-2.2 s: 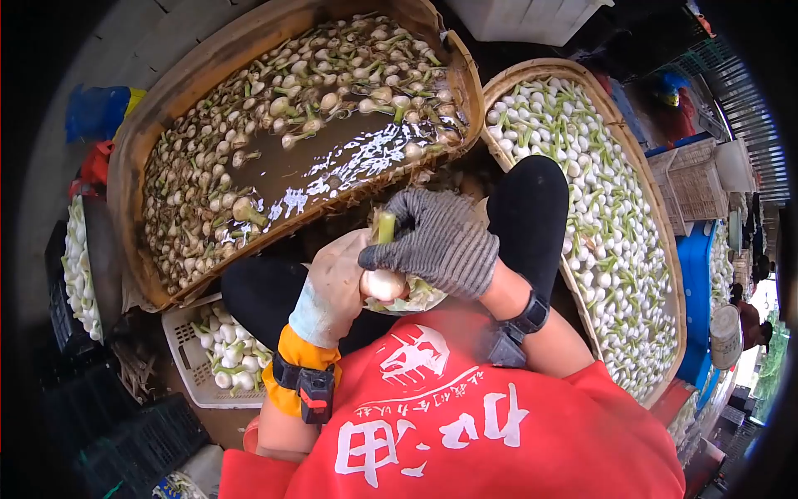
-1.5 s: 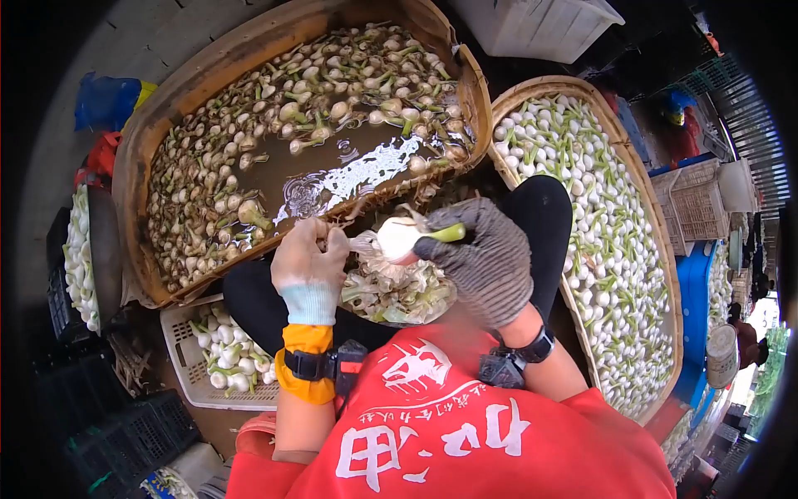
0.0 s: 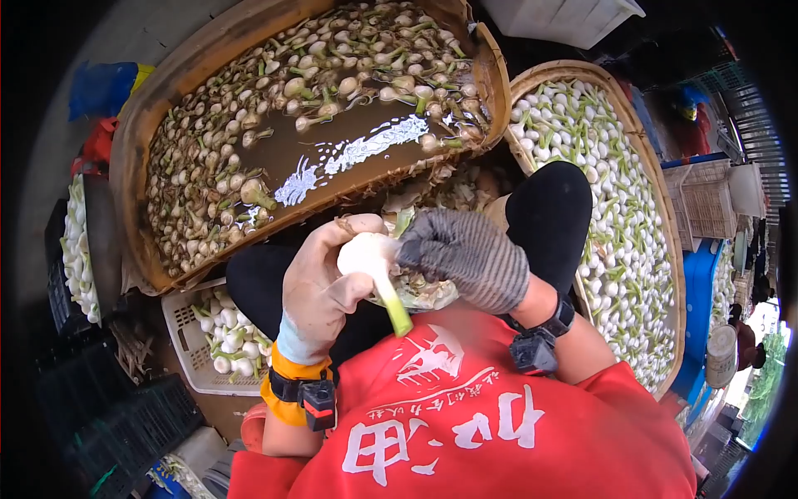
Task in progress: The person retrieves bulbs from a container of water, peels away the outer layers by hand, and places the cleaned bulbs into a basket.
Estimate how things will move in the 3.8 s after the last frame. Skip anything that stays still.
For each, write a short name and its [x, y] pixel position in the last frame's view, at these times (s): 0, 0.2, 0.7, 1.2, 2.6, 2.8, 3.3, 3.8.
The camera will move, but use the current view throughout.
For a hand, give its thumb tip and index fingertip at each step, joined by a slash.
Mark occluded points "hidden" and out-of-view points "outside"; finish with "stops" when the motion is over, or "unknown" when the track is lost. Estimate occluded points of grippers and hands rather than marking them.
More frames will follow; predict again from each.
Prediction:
white garlic bulb with green stem: [365, 257] [346, 270] [596, 136] hidden hidden hidden hidden hidden
garlic bulb with green stem: [429, 142] [429, 142] [429, 142] [442, 146] [369, 249] [372, 254] [384, 289] [397, 287]
left hand: [376, 281]/[363, 223] [295, 272]/[363, 231] [364, 185]/[371, 179] [438, 160]/[443, 146] [330, 227]/[390, 221] [358, 245]/[390, 232] [366, 252]/[401, 252] [382, 250]/[392, 244]
right hand: [404, 257]/[406, 257] [432, 239]/[439, 218] [595, 150]/[610, 145] [540, 148]/[528, 136] [398, 270]/[396, 244] [394, 271]/[397, 254] [427, 228]/[427, 223] [391, 257]/[406, 235]

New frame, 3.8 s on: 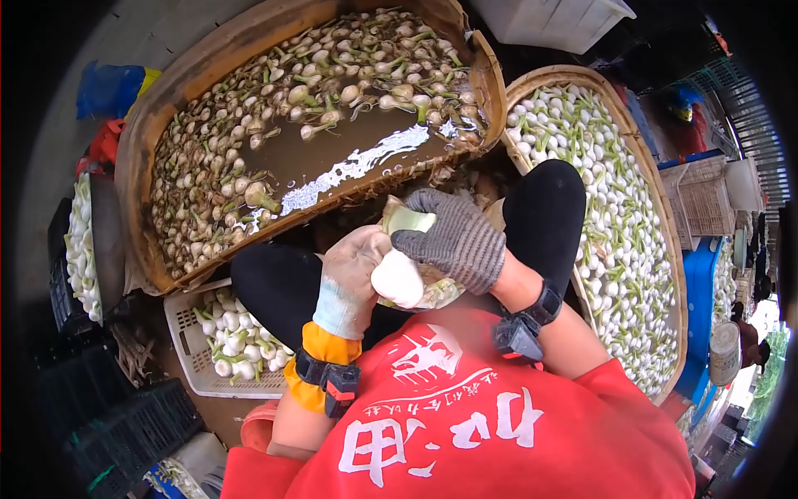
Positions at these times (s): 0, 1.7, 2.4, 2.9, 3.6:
large garlic bulb with thick stem: [256, 193] [283, 184] [375, 216] [363, 270] [419, 265]
left hand: [384, 240]/[393, 235] [276, 146]/[289, 157] [358, 173]/[391, 180] [315, 184]/[409, 217] [406, 237]/[409, 232]
right hand: [392, 245]/[407, 226] [394, 207]/[393, 197] [410, 207]/[412, 195] [428, 172]/[429, 169] [401, 214]/[422, 194]

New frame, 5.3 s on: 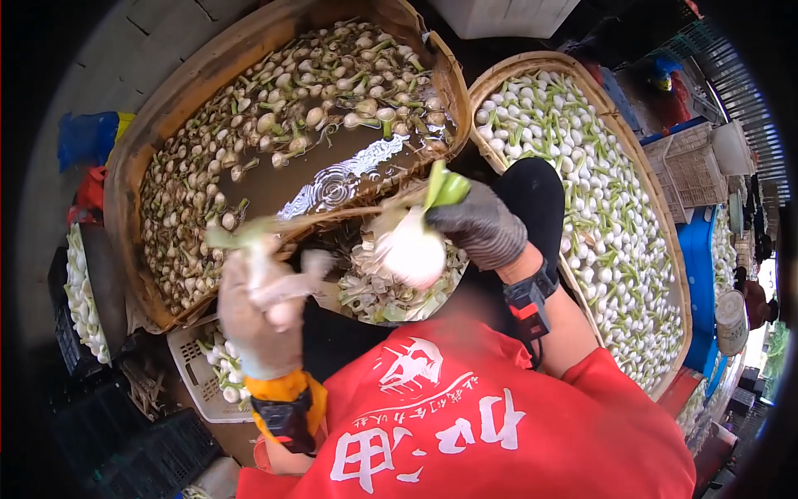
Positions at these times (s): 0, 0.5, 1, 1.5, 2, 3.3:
large garlic bulb with thick stem: [413, 253] [418, 258] [549, 120] [555, 127] [561, 135] [561, 135]
pink-tinged garlic bulb: [435, 147] [435, 147] [435, 147] [435, 147] [438, 147] [337, 293]
left hand: [264, 255]/[287, 243] [385, 254]/[362, 250] [369, 289]/[359, 274] [340, 174]/[336, 174] [440, 125]/[451, 142] [296, 278]/[348, 239]
right hand: [426, 217]/[409, 202] [404, 241]/[404, 196] [556, 96]/[565, 97] [406, 235]/[408, 224] [406, 209]/[404, 207] [408, 140]/[411, 129]

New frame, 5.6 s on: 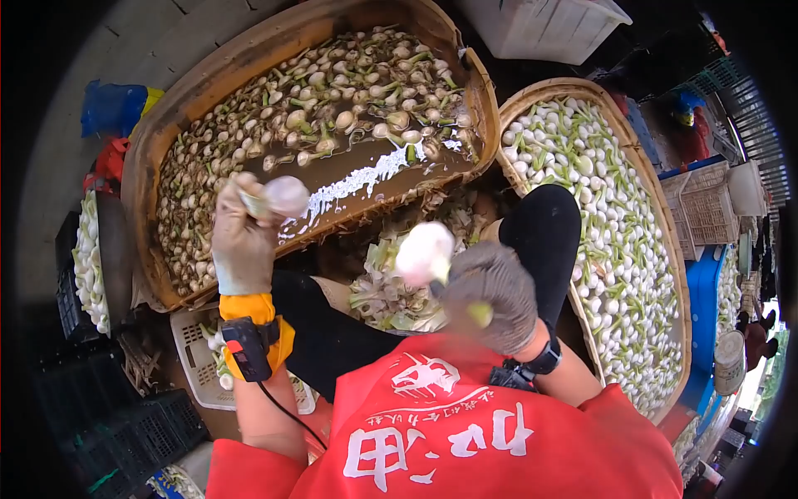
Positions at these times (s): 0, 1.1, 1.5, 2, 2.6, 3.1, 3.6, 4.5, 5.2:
round garlic bulb with green stem: [411, 137] [423, 142] [379, 226] [368, 263] [363, 268] [365, 301] [392, 305] hidden hidden
garlic bulb with pale green stem: [380, 130] [380, 130] [380, 130] [380, 130] [380, 130] [380, 130] [380, 130] [380, 130] [400, 151]
left hand: [250, 186]/[266, 185] [411, 163]/[421, 164] [398, 230]/[382, 205] [349, 240]/[384, 251] [335, 252]/[381, 253] [344, 288]/[376, 282] [367, 268]/[380, 258] [184, 288]/[188, 292] [391, 130]/[411, 142]
right hand: [447, 299]/[448, 296] [441, 187]/[453, 174] [380, 234]/[387, 194] [387, 267]/[392, 255] [381, 289]/[382, 269] [429, 194]/[436, 192] [380, 287]/[395, 263] [401, 251]/[408, 243] [435, 204]/[435, 197]

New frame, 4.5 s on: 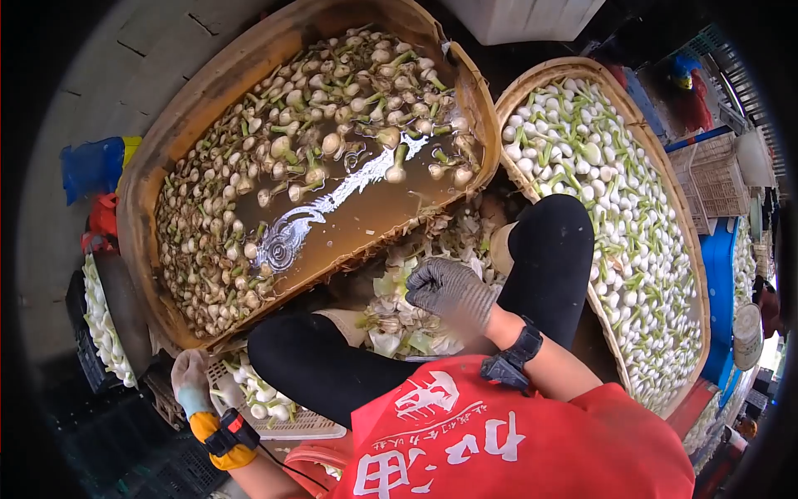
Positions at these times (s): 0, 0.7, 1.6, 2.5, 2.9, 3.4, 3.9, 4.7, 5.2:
garlic bulb with pale green stem: [395, 173] [393, 177] [383, 340] [429, 294] hidden hidden hidden hidden hidden
small garlic bulb with thin stem: [436, 171] [436, 171] [436, 171] [436, 171] [436, 171] [451, 184] [395, 250] [386, 359] [401, 328]
left hand: [201, 348]/[205, 350] [381, 153]/[404, 163] [390, 340]/[404, 294] [313, 281]/[336, 272] [394, 224]/[400, 213] [450, 179]/[458, 190] [348, 249]/[401, 239] [375, 340]/[402, 329] [388, 324]/[396, 300]
right hand: [409, 300]/[415, 287] [439, 244]/[438, 234] [479, 192]/[481, 195] [440, 341]/[443, 334] [443, 273]/[453, 237] [463, 244]/[462, 228] [421, 261]/[417, 244] [448, 249]/[448, 242] [393, 338]/[396, 313]

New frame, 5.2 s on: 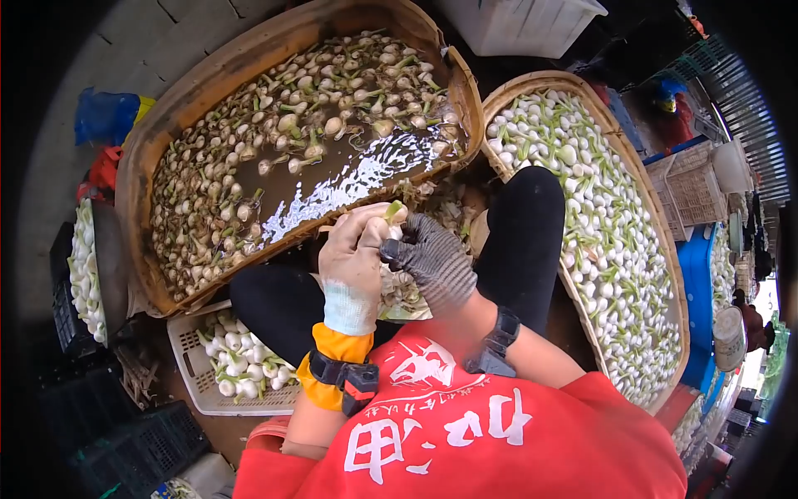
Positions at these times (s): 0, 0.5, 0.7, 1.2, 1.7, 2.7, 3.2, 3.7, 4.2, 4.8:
small garlic bulb with thin stem: [390, 232] [387, 250] [439, 218] hidden hidden hidden hidden hidden hidden hidden
plump garlic bulb with green stem: [440, 147] [440, 147] [440, 147] [440, 147] [440, 147] [422, 139] [359, 207] [354, 258] [375, 275] [399, 281]
left hand: [381, 218]/[388, 210] [359, 219]/[377, 221] [346, 239]/[360, 228] [228, 283]/[223, 269] [209, 427]/[202, 425] [419, 148]/[422, 129] [331, 187]/[368, 192] [339, 235]/[366, 224] [364, 246]/[386, 249] [334, 243]/[348, 243]
right hand: [382, 243]/[385, 231] [389, 266]/[399, 224] [438, 220]/[435, 203] [367, 240]/[364, 224] [396, 229]/[394, 218] [433, 169]/[447, 154] [380, 213]/[381, 185] [361, 270]/[367, 261] [389, 221]/[383, 211] [395, 247]/[404, 235]

